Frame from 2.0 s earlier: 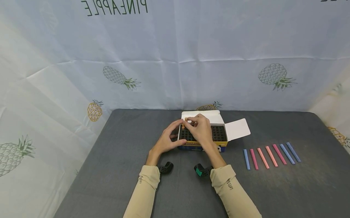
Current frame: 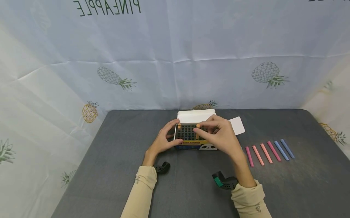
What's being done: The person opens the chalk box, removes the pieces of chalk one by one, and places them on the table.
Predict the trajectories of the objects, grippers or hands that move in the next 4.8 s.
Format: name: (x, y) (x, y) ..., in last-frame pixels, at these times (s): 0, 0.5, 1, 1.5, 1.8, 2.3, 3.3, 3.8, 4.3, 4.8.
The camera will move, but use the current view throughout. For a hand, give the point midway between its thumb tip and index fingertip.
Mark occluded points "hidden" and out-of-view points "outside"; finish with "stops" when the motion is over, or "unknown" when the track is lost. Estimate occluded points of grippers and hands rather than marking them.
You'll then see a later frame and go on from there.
orange chalk stick: (197, 132) (212, 130) (231, 126) (245, 126) (249, 124) (265, 126) (297, 137) (300, 148) (293, 145) (292, 145)
right hand: (196, 131) (212, 128) (232, 125) (247, 123) (252, 122) (269, 125) (305, 133) (307, 142) (296, 141) (296, 143)

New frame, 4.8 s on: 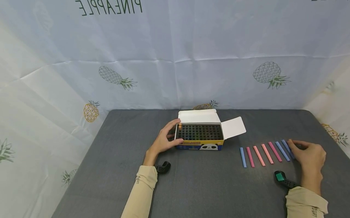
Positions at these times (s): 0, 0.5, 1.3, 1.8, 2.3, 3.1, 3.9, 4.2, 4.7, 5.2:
right hand: (298, 144) (298, 143) (292, 128) (280, 117) (252, 113) (226, 112) (203, 115) (193, 120) (180, 126) (179, 129)

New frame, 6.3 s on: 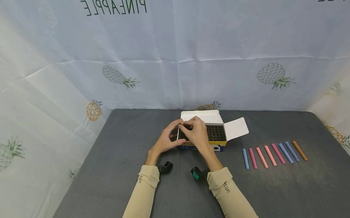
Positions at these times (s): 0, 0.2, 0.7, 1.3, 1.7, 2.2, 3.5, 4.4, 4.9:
orange chalk stick: (183, 124) (184, 123) (187, 123) (192, 131) (200, 132) (216, 129) (261, 127) (287, 128) (309, 140)
right hand: (181, 126) (181, 124) (184, 123) (189, 129) (198, 130) (215, 127) (264, 125) (293, 124) (315, 137)

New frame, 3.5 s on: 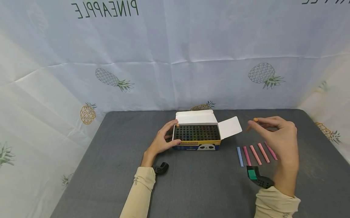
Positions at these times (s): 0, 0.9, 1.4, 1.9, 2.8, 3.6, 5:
orange chalk stick: (252, 125) (277, 126) (298, 137) (297, 140) (297, 145) (299, 147) (299, 147)
right hand: (256, 123) (283, 121) (305, 133) unknown

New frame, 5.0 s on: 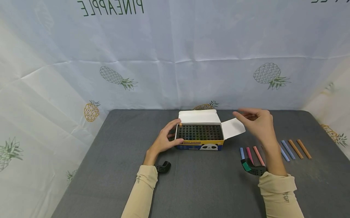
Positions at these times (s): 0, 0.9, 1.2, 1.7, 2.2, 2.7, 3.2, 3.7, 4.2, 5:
orange chalk stick: (181, 125) (181, 125) (181, 125) (181, 125) (181, 124) (181, 124) (180, 122) (180, 122) (181, 121) (189, 122)
right hand: (238, 112) (199, 121) (188, 125) (180, 127) (179, 127) (180, 127) (179, 123) (179, 122) (179, 118) (187, 119)

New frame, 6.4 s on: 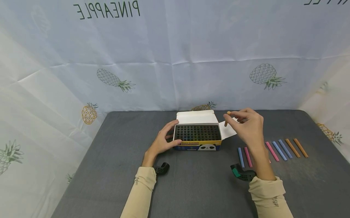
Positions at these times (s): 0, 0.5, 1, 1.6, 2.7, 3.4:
orange chalk stick: (227, 119) (247, 117) (260, 118) (284, 128) (309, 146) (307, 147)
right hand: (229, 115) (251, 112) (265, 115) (290, 125) (316, 143) (313, 142)

